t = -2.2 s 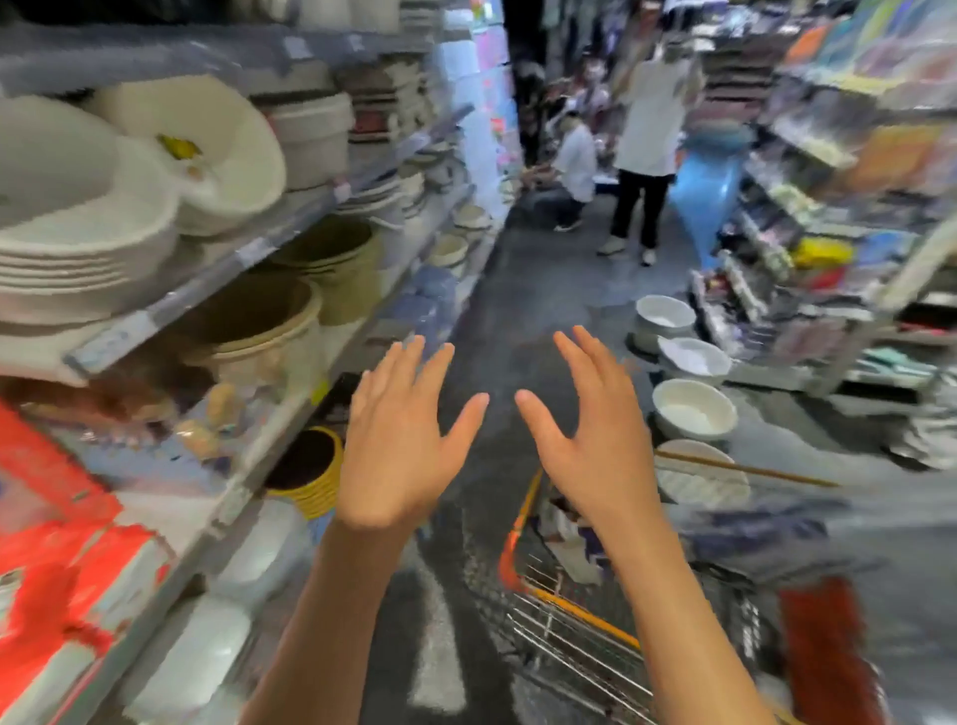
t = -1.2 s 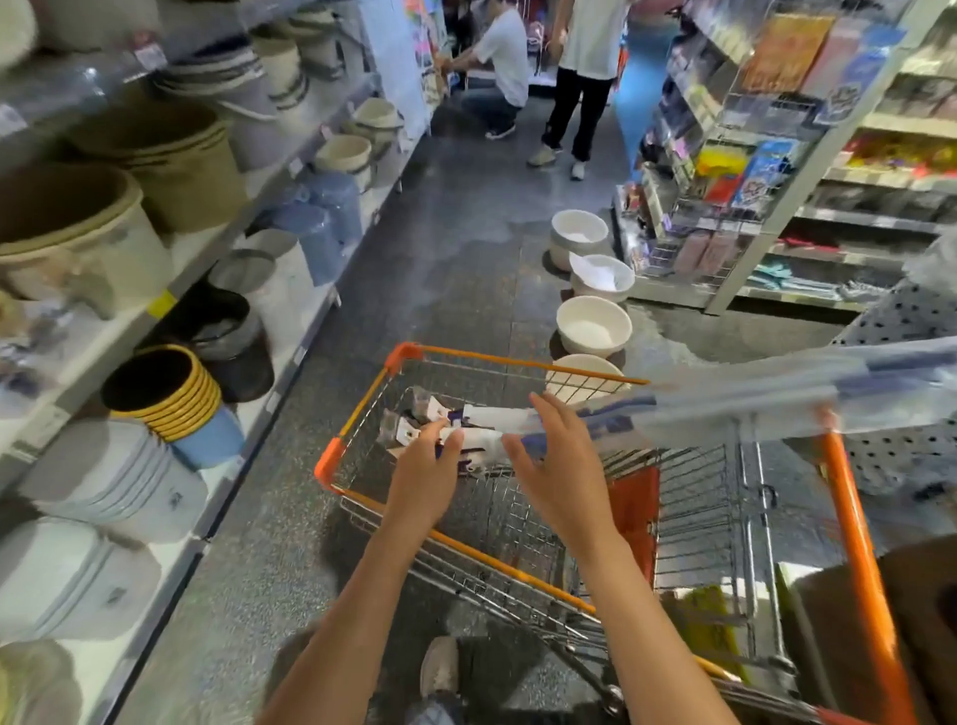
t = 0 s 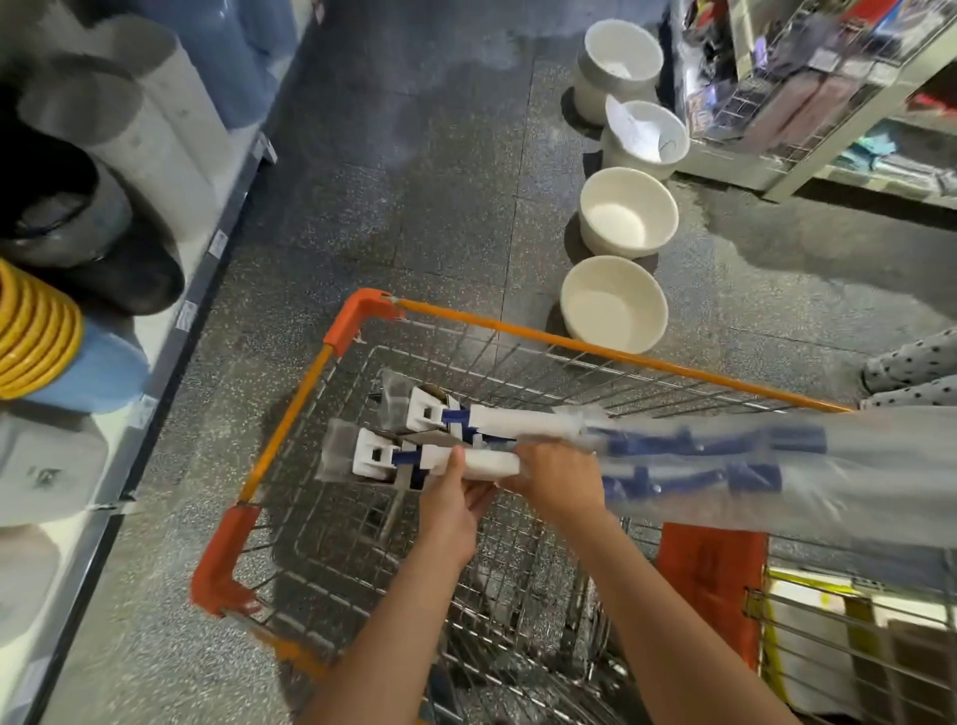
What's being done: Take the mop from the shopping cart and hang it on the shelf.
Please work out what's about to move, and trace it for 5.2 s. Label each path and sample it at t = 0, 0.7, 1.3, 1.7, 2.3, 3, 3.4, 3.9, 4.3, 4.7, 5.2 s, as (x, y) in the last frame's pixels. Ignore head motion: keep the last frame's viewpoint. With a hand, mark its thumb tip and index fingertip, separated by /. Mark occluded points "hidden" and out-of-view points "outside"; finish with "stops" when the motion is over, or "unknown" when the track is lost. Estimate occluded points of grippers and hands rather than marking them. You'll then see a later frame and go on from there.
left hand: (460, 451)/(473, 460) (498, 475)/(499, 504) (492, 308)/(472, 410) unknown
right hand: (498, 475)/(516, 452) (531, 523)/(563, 492) (557, 457)/(602, 409) (451, 276)/(566, 249) outside unknown

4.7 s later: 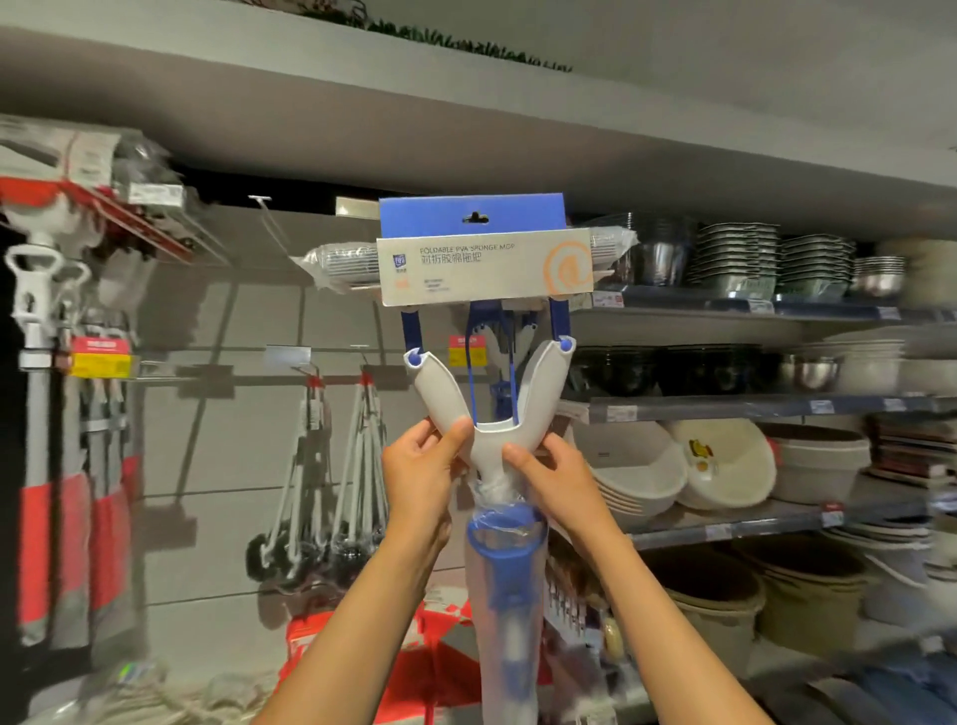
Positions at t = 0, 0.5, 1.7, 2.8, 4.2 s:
blue and white sponge mop in plastic wrap: (508, 576) (455, 567) (514, 460) (543, 420) (538, 407)
left hand: (467, 422)/(467, 429) (425, 434)/(425, 431) (496, 375)/(484, 360) (526, 347)/(508, 326) (522, 334)/(504, 317)
right hand: (504, 445)/(510, 433) (477, 434)/(482, 425) (530, 382)/(541, 364) (557, 351)/(569, 334) (550, 337)/(559, 325)

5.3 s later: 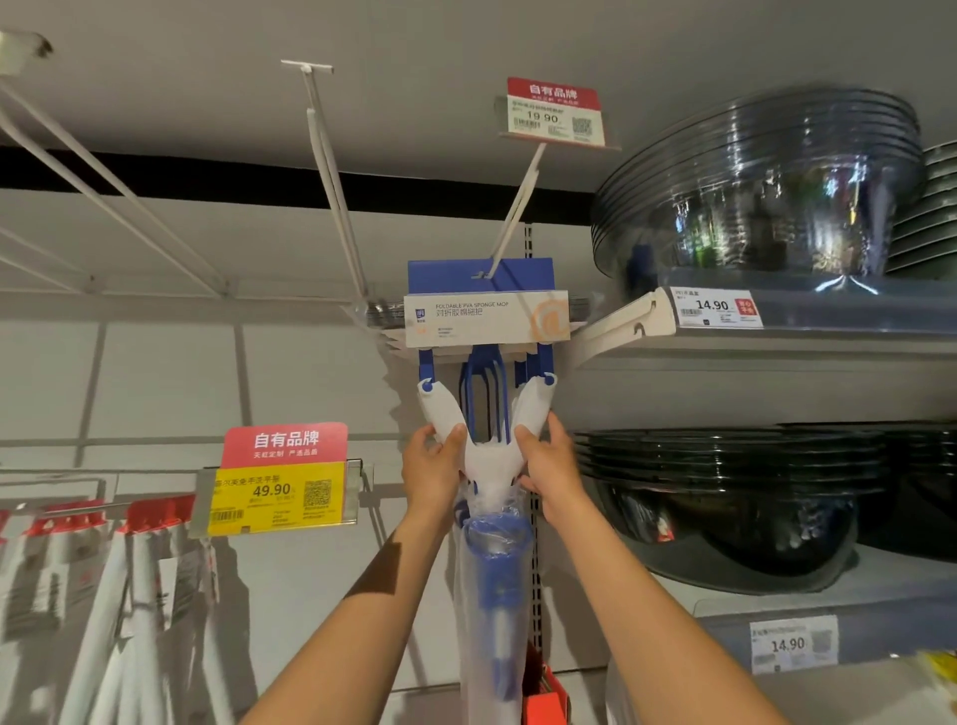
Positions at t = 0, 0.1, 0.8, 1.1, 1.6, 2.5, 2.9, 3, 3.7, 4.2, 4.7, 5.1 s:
blue and white sponge mop in plastic wrap: (498, 561) (497, 562) (486, 625) stops
left hand: (462, 425)/(446, 427) (461, 427)/(446, 427) (468, 492)/(471, 469) (564, 714)/(530, 603) unknown
right hand: (518, 430)/(533, 405) (517, 431)/(532, 407) (551, 478)/(562, 442) (634, 689)/(672, 601) unknown

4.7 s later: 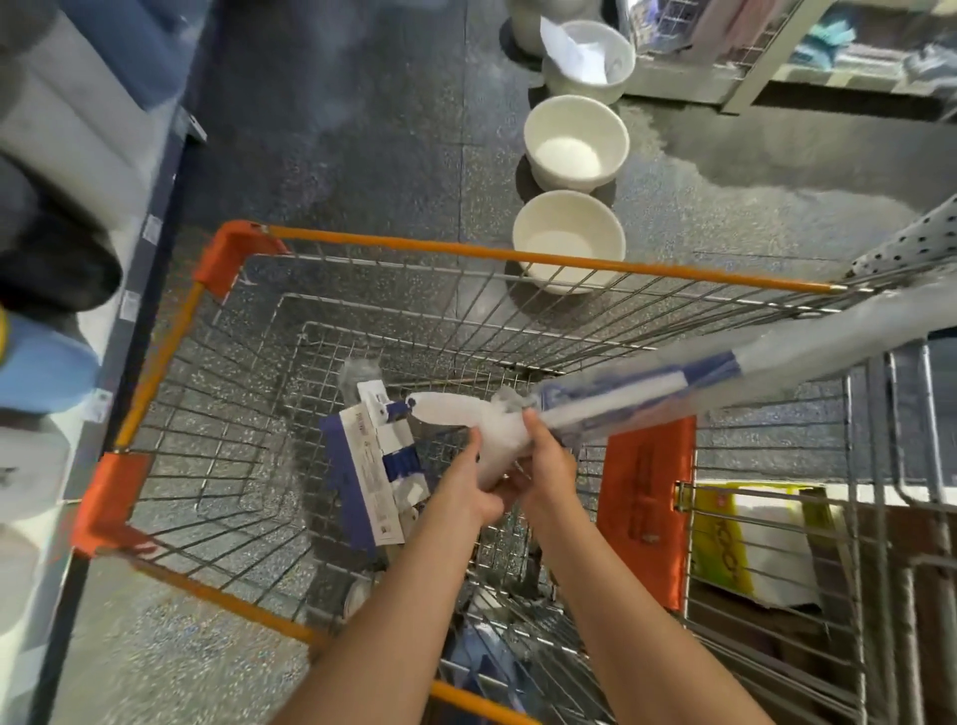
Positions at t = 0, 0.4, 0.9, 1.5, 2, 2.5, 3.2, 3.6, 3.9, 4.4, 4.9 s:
blue and white sponge mop in plastic wrap: (636, 395) (665, 362) (865, 120) hidden hidden hidden hidden hidden hidden hidden hidden
left hand: (485, 422)/(514, 453) (468, 386)/(508, 414) (433, 288)/(481, 341) unknown
right hand: (518, 415)/(518, 424) (509, 375)/(507, 386) (503, 228)/(494, 250) unknown

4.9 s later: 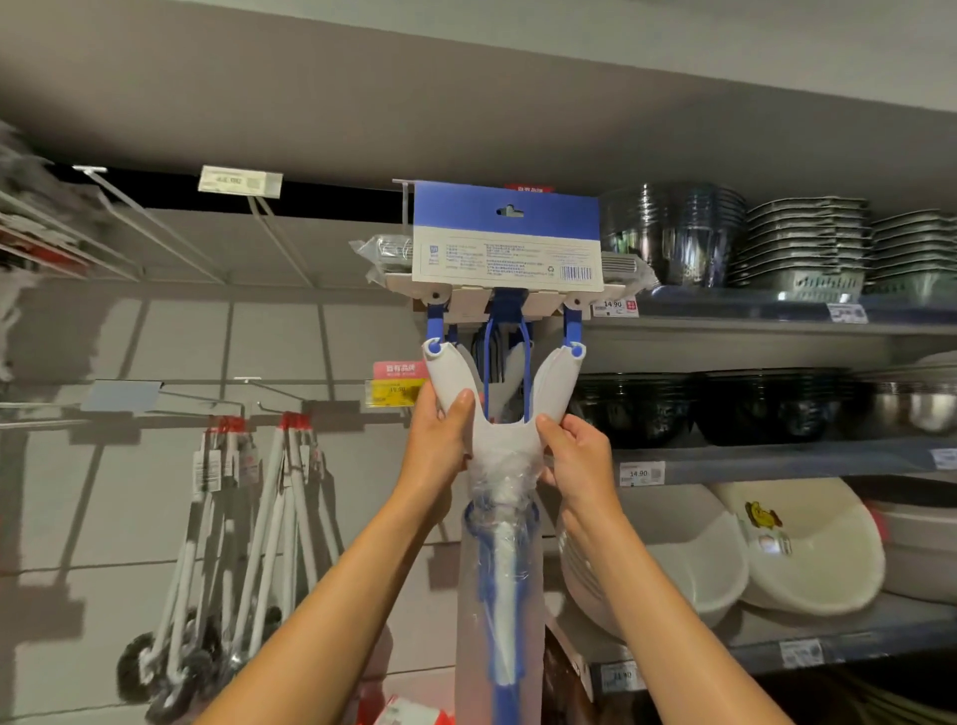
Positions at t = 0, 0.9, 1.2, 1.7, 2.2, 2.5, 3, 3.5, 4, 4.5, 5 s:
blue and white sponge mop in plastic wrap: (504, 590) (509, 521) (513, 512) (511, 494) (508, 511) (496, 526) (507, 547) (500, 551) (519, 510) (528, 481) (530, 460)
left hand: (464, 389)/(459, 369) (476, 379)/(478, 371) (478, 379)/(480, 372) (481, 361)/(478, 356) (506, 369)/(484, 347) (466, 355)/(482, 362) (465, 363)/(483, 371) (463, 365)/(463, 368) (476, 361)/(470, 355) (496, 357)/(488, 347) (499, 339)/(490, 329)
right hand: (538, 420)/(532, 422) (538, 398)/(533, 394) (536, 392)/(540, 379) (535, 375)/(555, 344) (485, 425)/(499, 392) (494, 418)/(496, 398) (516, 422)/(507, 401) (537, 410)/(531, 397) (541, 385)/(544, 359) (548, 380)/(554, 358) (548, 363)/(553, 347)

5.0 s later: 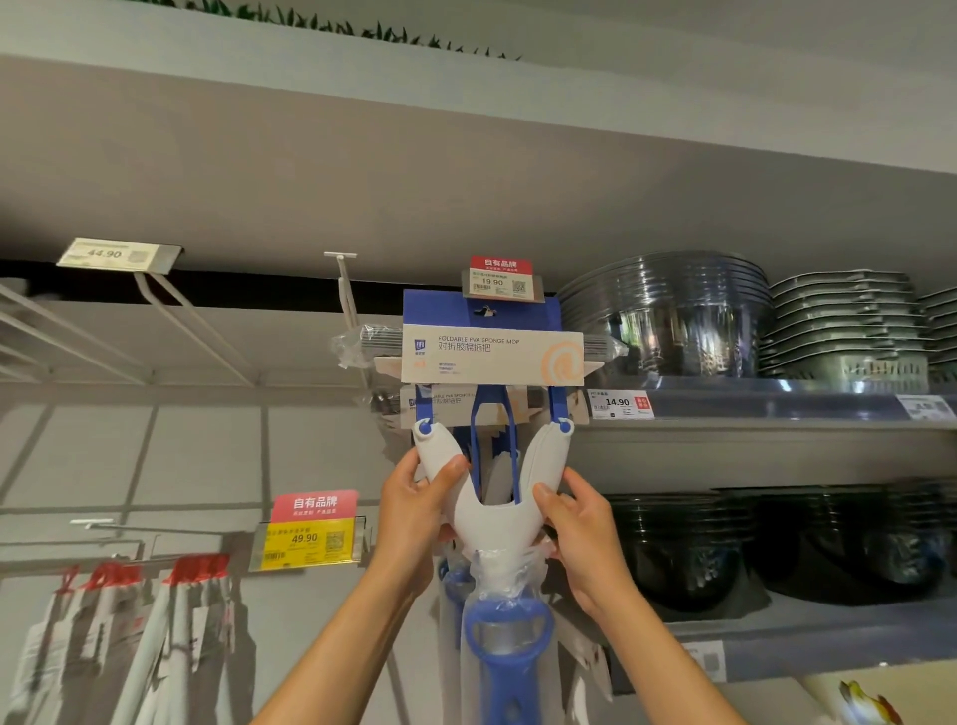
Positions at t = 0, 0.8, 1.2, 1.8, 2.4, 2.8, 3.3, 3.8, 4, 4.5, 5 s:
blue and white sponge mop in plastic wrap: (508, 658) (530, 663) (522, 658) (522, 643) (535, 642) (512, 634) (487, 629) (486, 632) (486, 641) (485, 658) (485, 658)
left hand: (460, 455)/(450, 439) (474, 452)/(462, 439) (468, 453)/(457, 441) (469, 455)/(460, 447) (475, 458)/(465, 448) (461, 461)/(454, 455) (449, 475)/(445, 485) (447, 503)/(455, 504) (439, 506)/(451, 504) (435, 563)/(439, 533) outside/(308, 687)
right hand: (532, 489)/(537, 465) (550, 483)/(567, 450) (542, 483)/(560, 448) (544, 485)/(566, 456) (543, 480)/(557, 449) (524, 484)/(532, 462) (509, 493)/(515, 474) (507, 504)/(512, 495) (503, 514)/(500, 516) (508, 556)/(517, 518) outside/(457, 675)

